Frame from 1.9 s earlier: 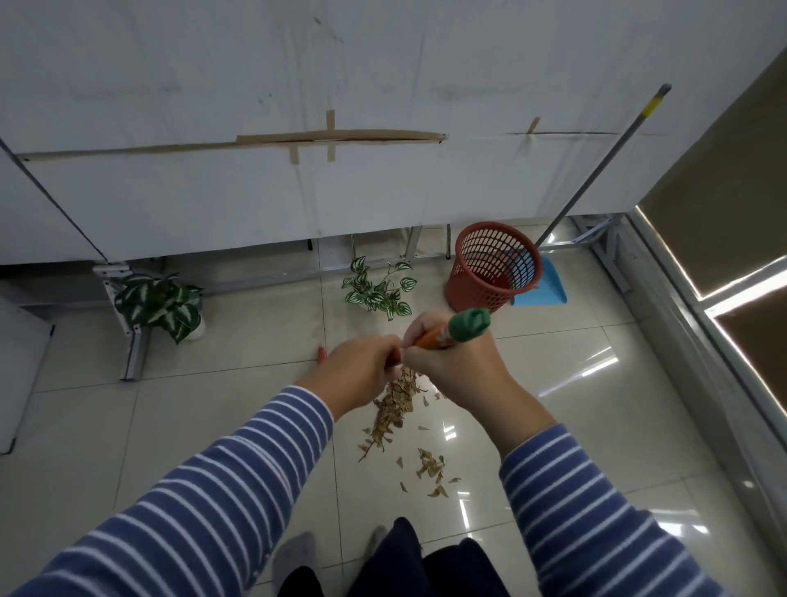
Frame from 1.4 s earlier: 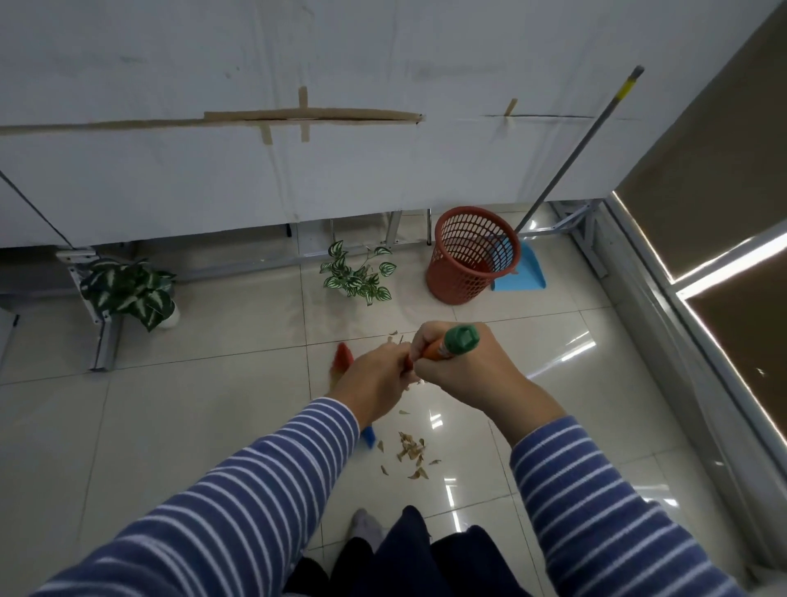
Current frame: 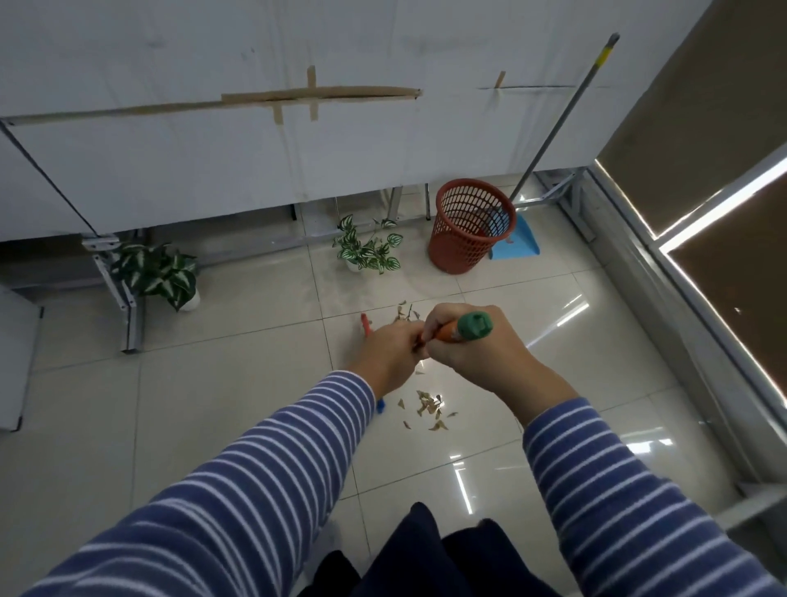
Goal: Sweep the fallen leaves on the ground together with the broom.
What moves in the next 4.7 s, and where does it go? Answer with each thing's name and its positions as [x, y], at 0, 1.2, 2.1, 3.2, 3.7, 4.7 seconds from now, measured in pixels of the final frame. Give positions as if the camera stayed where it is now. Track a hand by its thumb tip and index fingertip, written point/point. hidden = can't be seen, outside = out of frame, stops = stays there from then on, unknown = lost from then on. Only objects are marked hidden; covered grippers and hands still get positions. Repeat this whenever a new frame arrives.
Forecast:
broom with orange handle and green cap: [445, 332] [488, 323] [563, 327] [580, 367] [531, 319] [582, 326]
pile of dry brown leaves: [429, 405] [442, 401] [455, 405] [469, 402] [417, 309] [416, 302]
left hand: [428, 344]/[429, 352] [485, 337]/[480, 324] [539, 362]/[524, 348] [585, 352]/[580, 347] [497, 335]/[495, 344] [537, 343]/[538, 341]
right hand: [432, 348]/[425, 345] [494, 303]/[502, 306] [553, 339]/[562, 337] [604, 295]/[616, 294] [515, 305]/[519, 314] [560, 313]/[560, 315]

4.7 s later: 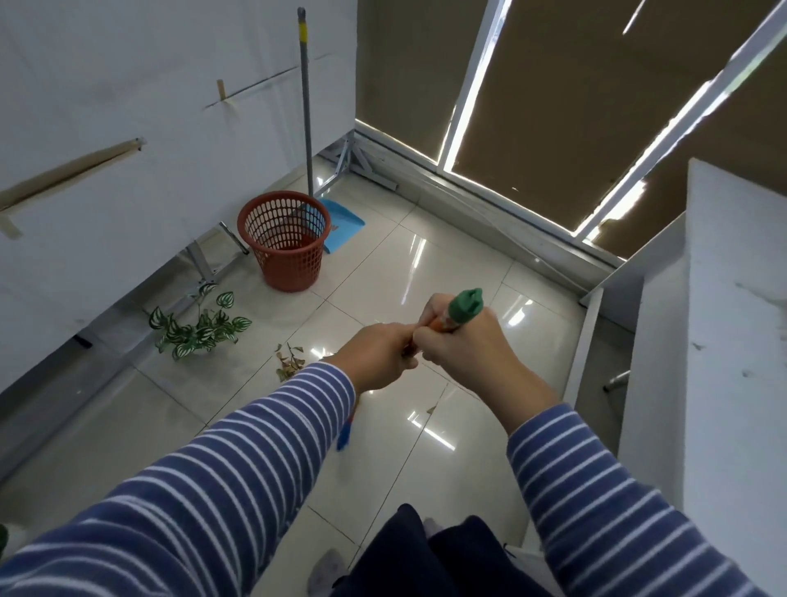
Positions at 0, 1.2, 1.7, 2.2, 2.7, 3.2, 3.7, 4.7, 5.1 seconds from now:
broom with orange handle and green cap: [440, 325] [492, 401] [553, 379] [468, 393] [447, 331] [433, 293] [449, 229] [371, 197] [361, 231]
pile of dry brown leaves: [290, 363] [308, 355] [308, 355] [308, 355] [308, 355] [308, 355] [331, 315] [354, 303] [349, 299]
left hand: [416, 353]/[416, 354] [529, 359]/[528, 366] [528, 395]/[528, 400] [496, 372]/[491, 375] [422, 355]/[422, 355] [418, 307]/[420, 314] [429, 253]/[421, 248] [368, 226]/[357, 224] [353, 246]/[349, 250]
right hand: [419, 333]/[420, 335] [540, 340]/[540, 342] [542, 385]/[540, 386] [505, 347]/[504, 349] [434, 342]/[430, 343] [423, 291]/[424, 294] [446, 232]/[444, 226] [370, 202]/[365, 192] [361, 234]/[356, 230]

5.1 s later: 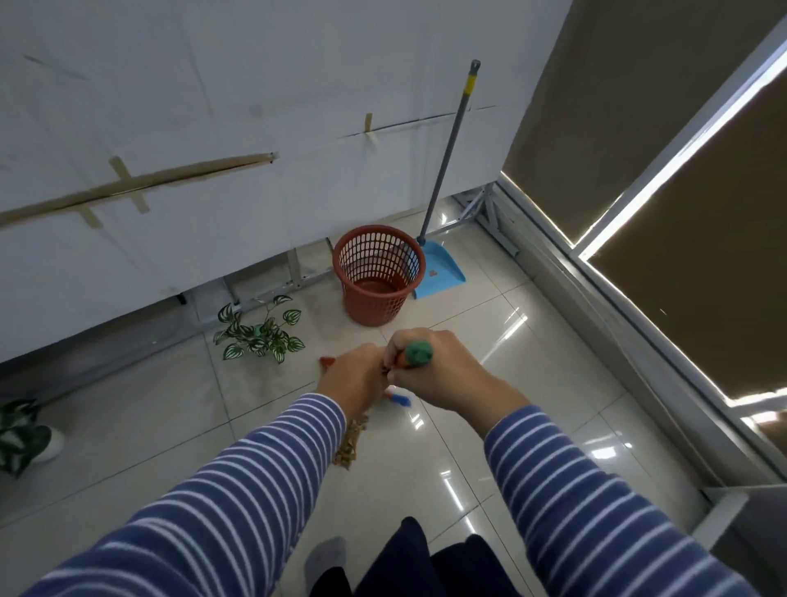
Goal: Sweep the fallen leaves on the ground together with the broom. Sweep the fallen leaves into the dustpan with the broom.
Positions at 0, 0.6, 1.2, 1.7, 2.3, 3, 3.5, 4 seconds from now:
broom with orange handle and green cap: [403, 358] [457, 281] [577, 218] [562, 157] [519, 98] [518, 97] [581, 111] [646, 164]
blue dustpan with long grey handle: [438, 270] [438, 270] [438, 270] [438, 270] [485, 145] [485, 143] [546, 174] [611, 235]
left hand: [393, 365]/[389, 364] [461, 291]/[463, 289] [578, 210]/[581, 209] [558, 137]/[565, 129] [484, 76]/[472, 61] [494, 87]/[492, 87] [532, 94]/[524, 93] [559, 148]/[552, 149]
right hand: [392, 376]/[387, 368] [456, 256]/[459, 250] [590, 160]/[594, 168] [561, 106]/[564, 118] [512, 70]/[519, 69] [510, 65]/[517, 66] [568, 72]/[575, 73] [620, 127]/[632, 131]

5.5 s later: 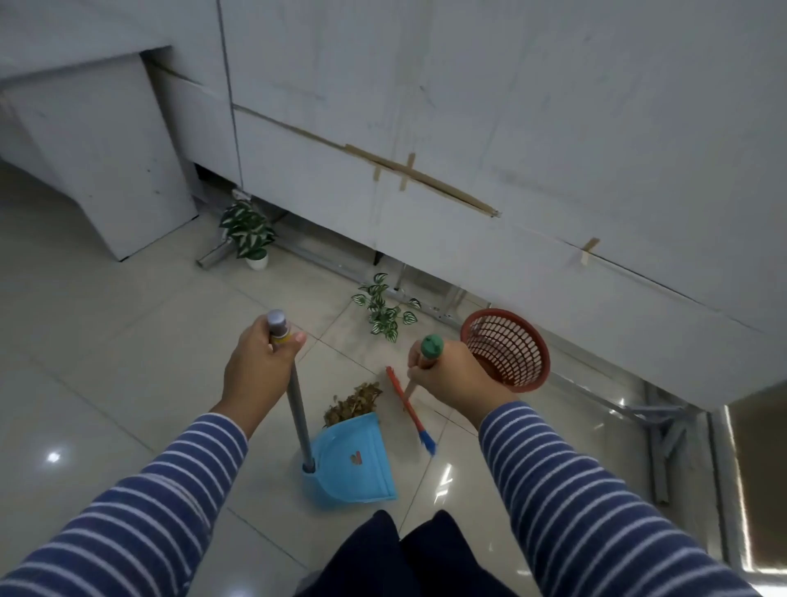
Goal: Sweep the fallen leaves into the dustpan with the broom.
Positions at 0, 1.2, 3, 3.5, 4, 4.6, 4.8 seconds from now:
broom with orange handle and green cap: [411, 388] [410, 412] [448, 437] [430, 444] [432, 473] [467, 504] [481, 511]
blue dustpan with long grey handle: [352, 460] [310, 500] [335, 492] [320, 491] [335, 510] [365, 546] [366, 552]
pile of dry brown leaves: [353, 405] [353, 405] [353, 405] [355, 437] [362, 447] [367, 461] [372, 475]
left hand: [301, 330]/[290, 332] [241, 405]/[227, 410] [260, 417]/[247, 409] [255, 422]/[243, 412] [263, 447]/[247, 435] [285, 482]/[272, 480] [286, 492]/[273, 489]
right hand: [418, 370]/[416, 375] [408, 395]/[405, 400] [469, 461]/[476, 463] [457, 460]/[460, 462] [464, 492]/[472, 491] [504, 535]/[499, 516] [521, 538]/[520, 523]

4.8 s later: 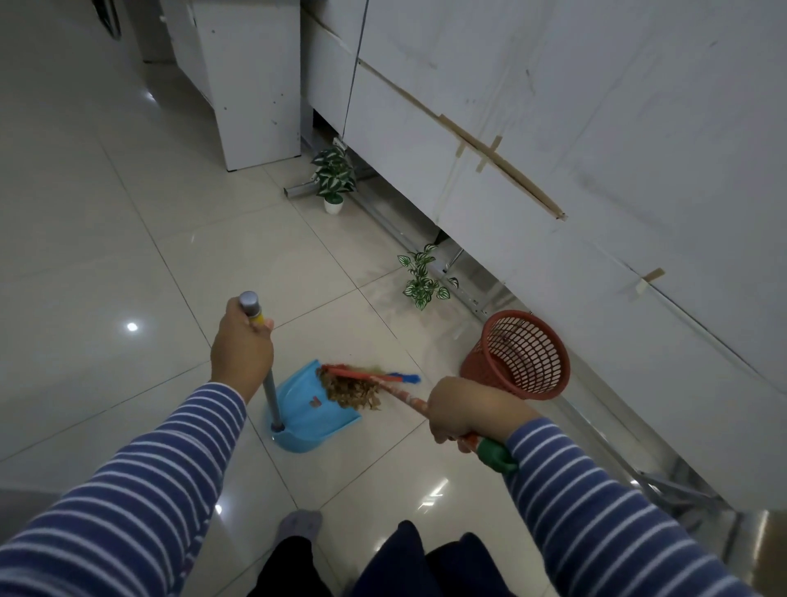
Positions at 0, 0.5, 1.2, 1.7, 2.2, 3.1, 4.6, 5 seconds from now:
broom with orange handle and green cap: [412, 401] [399, 416] [431, 450] [448, 449] [452, 470] [466, 473] [425, 403] [408, 433]
blue dustpan with long grey handle: [311, 409] [308, 412] [308, 439] [315, 450] [321, 463] [324, 482] [305, 450] [300, 445]
pile of dry brown leaves: [350, 390] [346, 396] [340, 402] [336, 411] [331, 419] [327, 430] [306, 410] [304, 410]
left hand: [265, 317]/[256, 310] [277, 320]/[268, 312] [272, 336]/[261, 326] [282, 346]/[271, 336] [282, 360]/[269, 349] [283, 375]/[270, 366] [265, 353]/[253, 345] [260, 348]/[247, 340]
right hand: [436, 432]/[443, 429] [423, 447]/[425, 436] [456, 478]/[462, 483] [474, 474]/[475, 477] [484, 498]/[482, 497] [501, 503]/[498, 501] [441, 430]/[448, 432] [438, 453]/[444, 454]

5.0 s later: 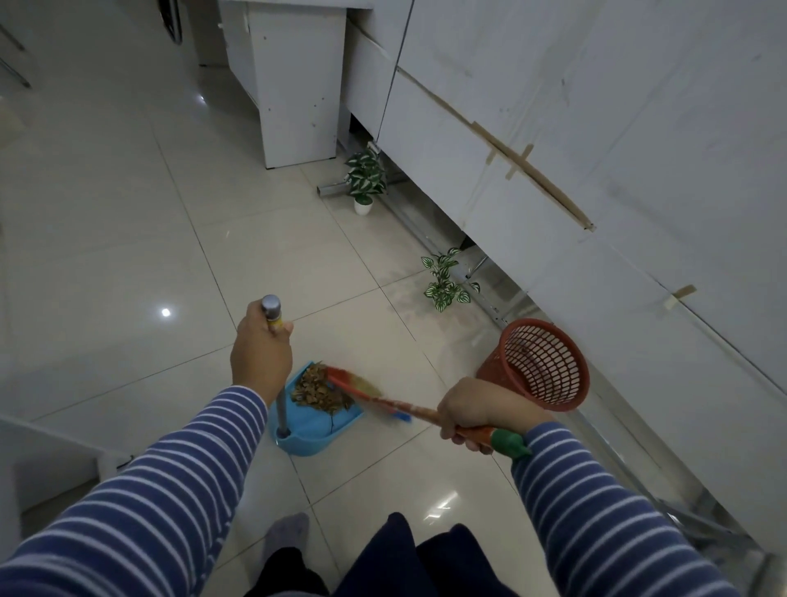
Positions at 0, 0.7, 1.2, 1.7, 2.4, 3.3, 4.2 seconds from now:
broom with orange handle and green cap: [416, 411] [389, 404] [378, 350] [371, 395] [402, 444] [406, 469] [402, 441]
blue dustpan with long grey handle: [314, 414] [298, 410] [288, 405] [288, 407] [285, 449] [284, 464] [286, 463]
pile of dry brown leaves: [320, 390] [303, 389] [291, 384] [288, 386] [288, 430] [283, 448] [282, 447]
left hand: [285, 320]/[274, 312] [264, 319]/[254, 311] [252, 321]/[239, 312] [259, 318]/[250, 312] [242, 351]/[231, 342] [241, 354]/[228, 342] [236, 354]/[223, 346]
right hand: [444, 432]/[450, 434] [410, 423]/[422, 425] [390, 371]/[400, 370] [393, 418]/[404, 414] [425, 469]/[434, 471] [433, 493]/[437, 493] [437, 461]/[440, 461]

